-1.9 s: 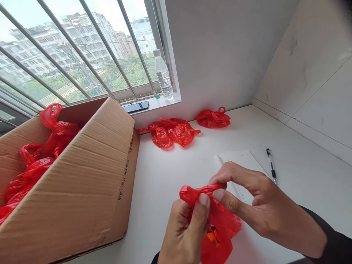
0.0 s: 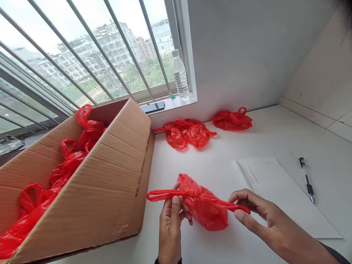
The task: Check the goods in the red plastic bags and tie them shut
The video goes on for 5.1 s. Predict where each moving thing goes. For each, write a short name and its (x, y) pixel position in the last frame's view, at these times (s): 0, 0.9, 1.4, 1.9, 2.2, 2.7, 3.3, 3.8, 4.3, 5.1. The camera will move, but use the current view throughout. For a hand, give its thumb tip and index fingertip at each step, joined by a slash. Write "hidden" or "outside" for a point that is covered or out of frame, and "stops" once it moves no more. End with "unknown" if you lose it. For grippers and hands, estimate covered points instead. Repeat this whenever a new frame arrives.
red plastic bag of goods: (205, 205) (190, 202) (174, 172) (156, 138) (159, 140) stops
red plastic bag of goods: (231, 121) (231, 121) (231, 121) (231, 121) (227, 117) (231, 126) (212, 172) (214, 191) (214, 202) (212, 205)
left hand: (173, 195)/(178, 184) (188, 199)/(172, 185) (165, 162)/(162, 156) (167, 145)/(159, 138) (169, 147)/(163, 140) (174, 155)/(174, 148) (205, 179)/(210, 178) (199, 200)/(194, 182) (191, 198)/(187, 185) (178, 200)/(176, 195)
right hand: (234, 207)/(232, 210) (212, 234)/(209, 238) unknown

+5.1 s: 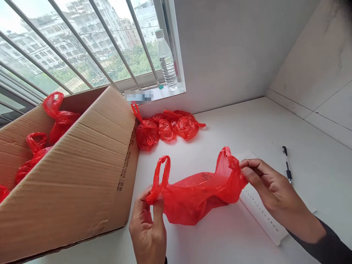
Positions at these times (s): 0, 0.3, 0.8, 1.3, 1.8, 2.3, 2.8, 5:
red plastic bag of goods: (195, 197) (193, 192) (188, 200) (198, 196) (197, 197) (199, 198) (200, 200) (205, 205)
left hand: (160, 194)/(158, 189) (164, 197)/(160, 187) (176, 203)/(163, 196) (194, 210)/(175, 209) (171, 201)/(171, 189) (176, 193)/(174, 198) (170, 197)/(172, 185) (178, 205)/(176, 205)
right hand: (243, 169)/(236, 166) (226, 199)/(212, 189) (206, 201)/(207, 209) (214, 201)/(197, 197) (212, 187)/(211, 190) (214, 188)/(213, 191) (219, 193)/(210, 190) (223, 202)/(214, 204)

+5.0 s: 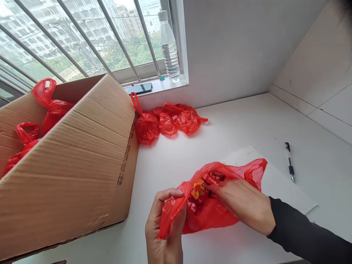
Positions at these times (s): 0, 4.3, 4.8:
red plastic bag of goods: (209, 199) (223, 211) (217, 215)
right hand: (226, 196)/(216, 198) (244, 252)/(234, 236) (212, 200)/(197, 197)

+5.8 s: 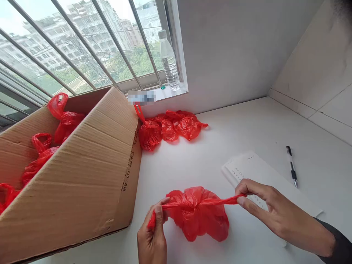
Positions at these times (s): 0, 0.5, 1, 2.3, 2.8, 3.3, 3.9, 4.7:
red plastic bag of goods: (198, 213) (197, 214) (197, 215) (158, 158) (159, 152) (186, 171) (205, 194) (183, 189)
left hand: (162, 207)/(168, 202) (172, 203)/(183, 218) (158, 191)/(162, 211) (157, 162)/(151, 152) (158, 161)/(151, 151) (185, 176)/(176, 167) (195, 192)/(198, 194) (169, 179)/(170, 185)
right hand: (239, 198)/(243, 208) (234, 192)/(225, 201) (239, 198)/(248, 225) (213, 216)/(205, 201) unknown

